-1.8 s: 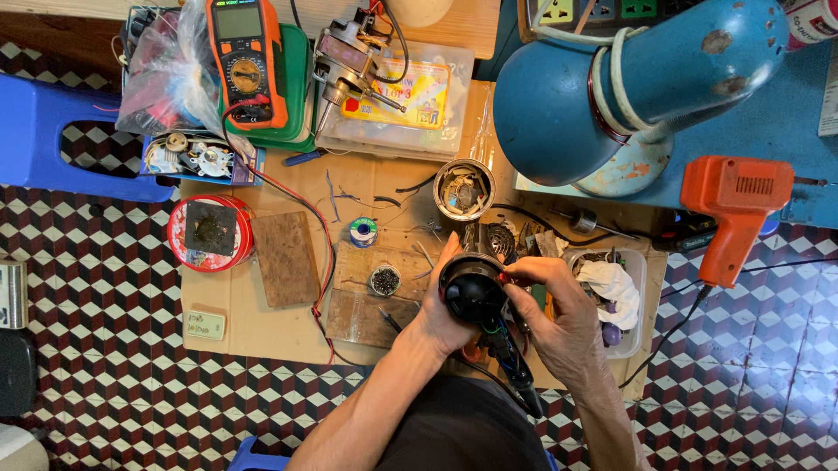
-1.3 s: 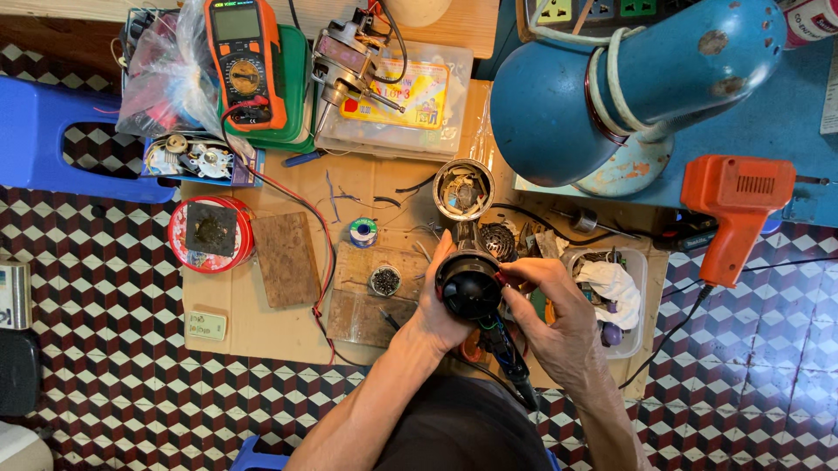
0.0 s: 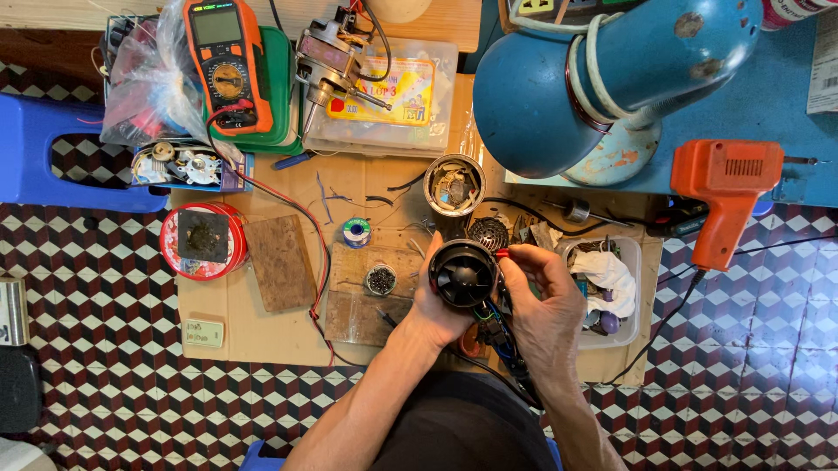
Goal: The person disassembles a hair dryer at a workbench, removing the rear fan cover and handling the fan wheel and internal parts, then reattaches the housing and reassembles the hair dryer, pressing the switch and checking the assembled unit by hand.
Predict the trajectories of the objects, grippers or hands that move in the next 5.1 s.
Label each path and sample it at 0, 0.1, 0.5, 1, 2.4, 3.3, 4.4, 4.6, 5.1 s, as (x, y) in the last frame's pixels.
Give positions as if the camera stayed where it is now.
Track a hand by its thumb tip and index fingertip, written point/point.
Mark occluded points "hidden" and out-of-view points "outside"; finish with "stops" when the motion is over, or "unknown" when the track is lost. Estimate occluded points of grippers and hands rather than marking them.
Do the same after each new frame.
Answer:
black hair dryer: (466, 283) (466, 282) (467, 283) (465, 283) (451, 290) (453, 297) (456, 292) (453, 292) (434, 258)
left hand: (432, 231)/(478, 250) (432, 232)/(475, 247) (429, 234)/(474, 250) (425, 233)/(475, 253) (438, 239)/(483, 257) (442, 245)/(481, 271) (430, 243)/(473, 258) (427, 242)/(473, 258) (416, 212)/(466, 239)
right hand: (509, 265)/(514, 252) (502, 265)/(509, 252) (498, 271)/(505, 254) (498, 276)/(502, 258) (477, 319)/(480, 296) (482, 321)/(484, 303) (489, 306)/(491, 284) (486, 309)/(490, 292) (450, 328)/(464, 290)

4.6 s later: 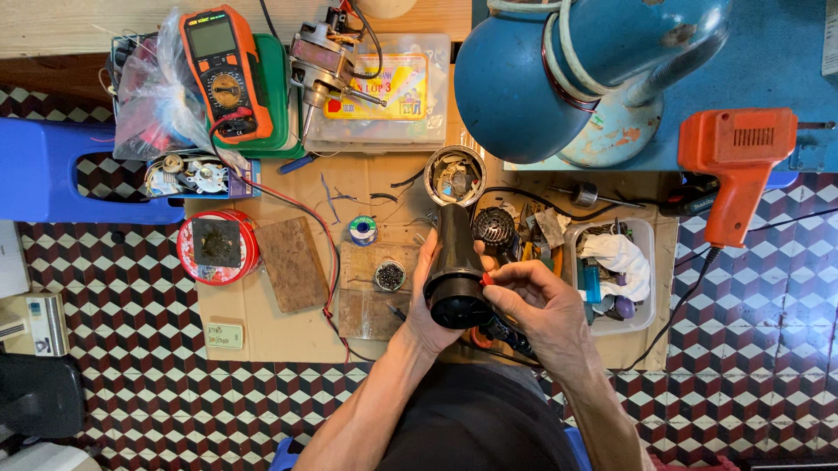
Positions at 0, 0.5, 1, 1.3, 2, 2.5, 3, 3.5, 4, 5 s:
black hair dryer: (458, 281) (437, 249) (461, 215) (462, 217) (457, 226) (461, 226) (458, 238) (454, 248) (452, 254) (445, 266)
left hand: (429, 234)/(476, 247) (417, 203)/(469, 227) (391, 203)/(423, 206) (446, 230)/(425, 198) (440, 235)/(435, 212) (442, 231)/(437, 217) (439, 245)/(434, 231) (431, 258)/(421, 247) (429, 270)/(432, 247) (427, 289)/(418, 267)
right hand: (493, 297)/(497, 280) (457, 318)/(470, 279) (465, 282)/(484, 262) (455, 280)/(479, 255) (446, 290)/(473, 264) (451, 289)/(476, 265) (455, 301)/(480, 277) (458, 310)/(483, 282) (459, 314)/(479, 286) (457, 326)/(474, 300)

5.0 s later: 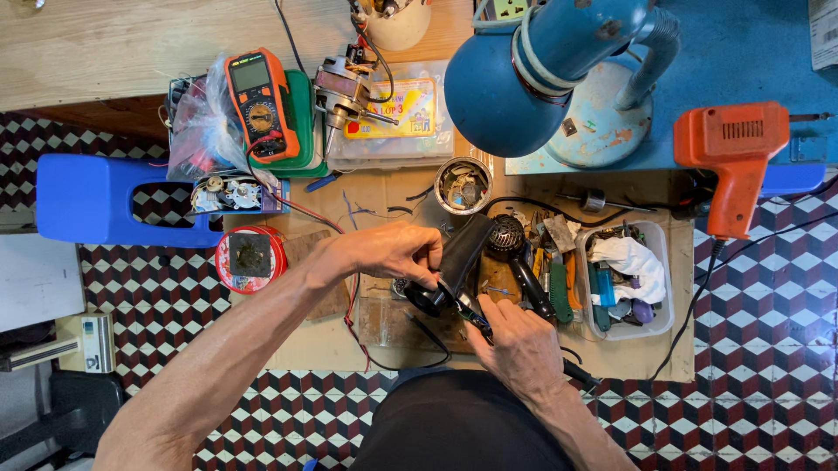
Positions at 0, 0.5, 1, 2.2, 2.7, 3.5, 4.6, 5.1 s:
black hair dryer: (456, 267) (457, 264) (465, 261) (527, 246) (516, 266) (484, 253) (482, 262) (476, 264)
left hand: (437, 286)/(430, 267) (437, 277)/(434, 263) (446, 272)/(449, 263) (515, 263)/(504, 217) (480, 272)/(482, 245) (445, 261)/(443, 241) (441, 268)/(430, 226) (441, 270)/(428, 233)
right hand: (470, 326)/(486, 301) (471, 323)/(487, 294) (478, 319)/(493, 292) (527, 304)/(532, 302) (494, 323)/(504, 321) (472, 312)/(484, 304) (466, 319)/(478, 317) (462, 322)/(474, 314)

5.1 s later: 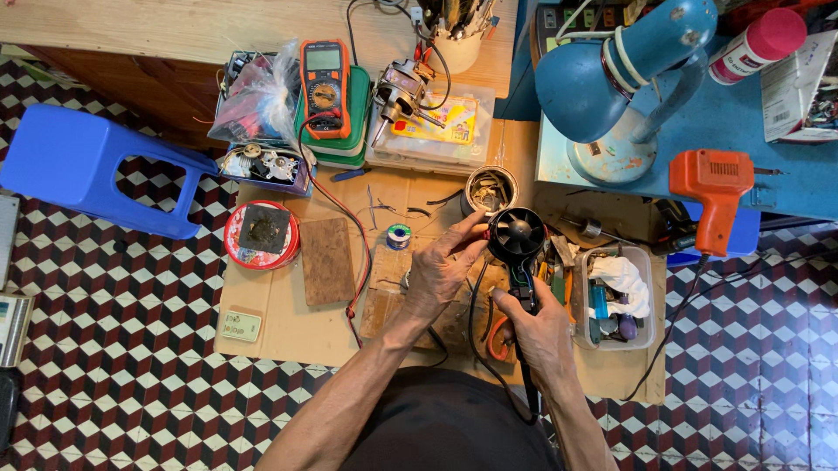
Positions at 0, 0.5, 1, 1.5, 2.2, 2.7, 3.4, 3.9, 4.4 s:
black hair dryer: (516, 245) (516, 246) (510, 250) (517, 250) (535, 243) (536, 236) (540, 234) (541, 229) (533, 231)
left hand: (483, 248)/(481, 211) (483, 251)/(483, 215) (477, 253)/(490, 218) (496, 245)/(499, 229) (521, 224)/(537, 216) (540, 217)/(536, 211) (529, 219)/(540, 199) (523, 233)/(525, 196) (488, 223)/(479, 198)
right hand: (497, 295)/(503, 295) (498, 296)/(503, 298) (496, 298)/(501, 302) (511, 291)/(507, 297) (551, 276)/(543, 284) (551, 272)/(542, 275) (546, 271)/(538, 275) (547, 267)/(539, 272) (520, 282)/(523, 280)

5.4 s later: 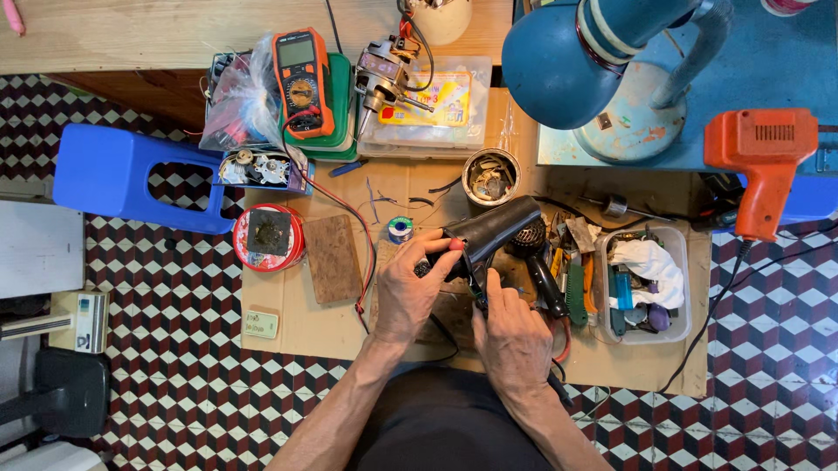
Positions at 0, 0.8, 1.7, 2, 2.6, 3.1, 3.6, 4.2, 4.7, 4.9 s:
black hair dryer: (482, 241) (480, 248) (484, 244) (487, 243) (489, 242) (493, 242) (493, 241) (497, 236) (504, 234) (511, 226)
left hand: (456, 254)/(449, 241) (461, 260)/(450, 237) (449, 255)/(450, 240) (451, 255)/(451, 239) (453, 256)/(452, 238) (450, 255)/(447, 240) (449, 256)/(449, 240) (467, 235)/(464, 227) (503, 214)/(509, 204) (511, 207)/(519, 200)
right hand: (477, 314)/(494, 270) (461, 307)/(493, 270) (465, 287)/(456, 297) (466, 287)/(458, 291) (468, 286)/(464, 298) (470, 287)/(478, 289) (472, 288)/(493, 274) (477, 272)/(467, 276) (510, 253)/(495, 265) (525, 248)/(507, 269)

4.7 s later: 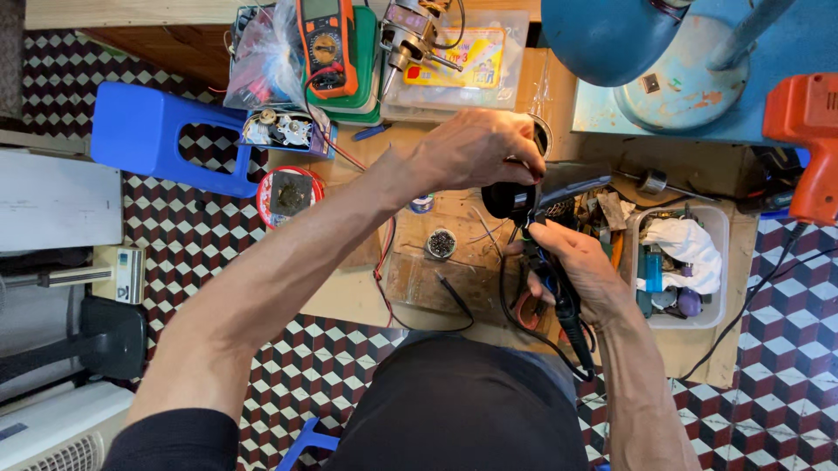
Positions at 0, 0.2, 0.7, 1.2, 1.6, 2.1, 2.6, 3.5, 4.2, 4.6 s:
black hair dryer: (530, 207) (539, 198) (550, 209) (566, 217) (554, 222) (556, 212) (520, 222) (527, 212) (562, 186) (586, 159)
left hand: (531, 185)/(538, 174) (540, 178)/(550, 170) (562, 195)/(573, 181) (611, 198)/(602, 184) (609, 207)/(596, 196) (596, 197)/(587, 181) (557, 192)/(545, 171) (466, 199)/(496, 196) (511, 156)/(557, 164) (544, 124)/(596, 137)
right hand: (536, 227)/(519, 240) (552, 223)/(531, 244) (575, 232)/(546, 260) (600, 249)/(551, 250) (598, 260)/(544, 280) (591, 242)/(540, 267) (552, 248)/(515, 266) (506, 264)/(512, 265) (530, 239)/(556, 236) (544, 215)/(580, 205)

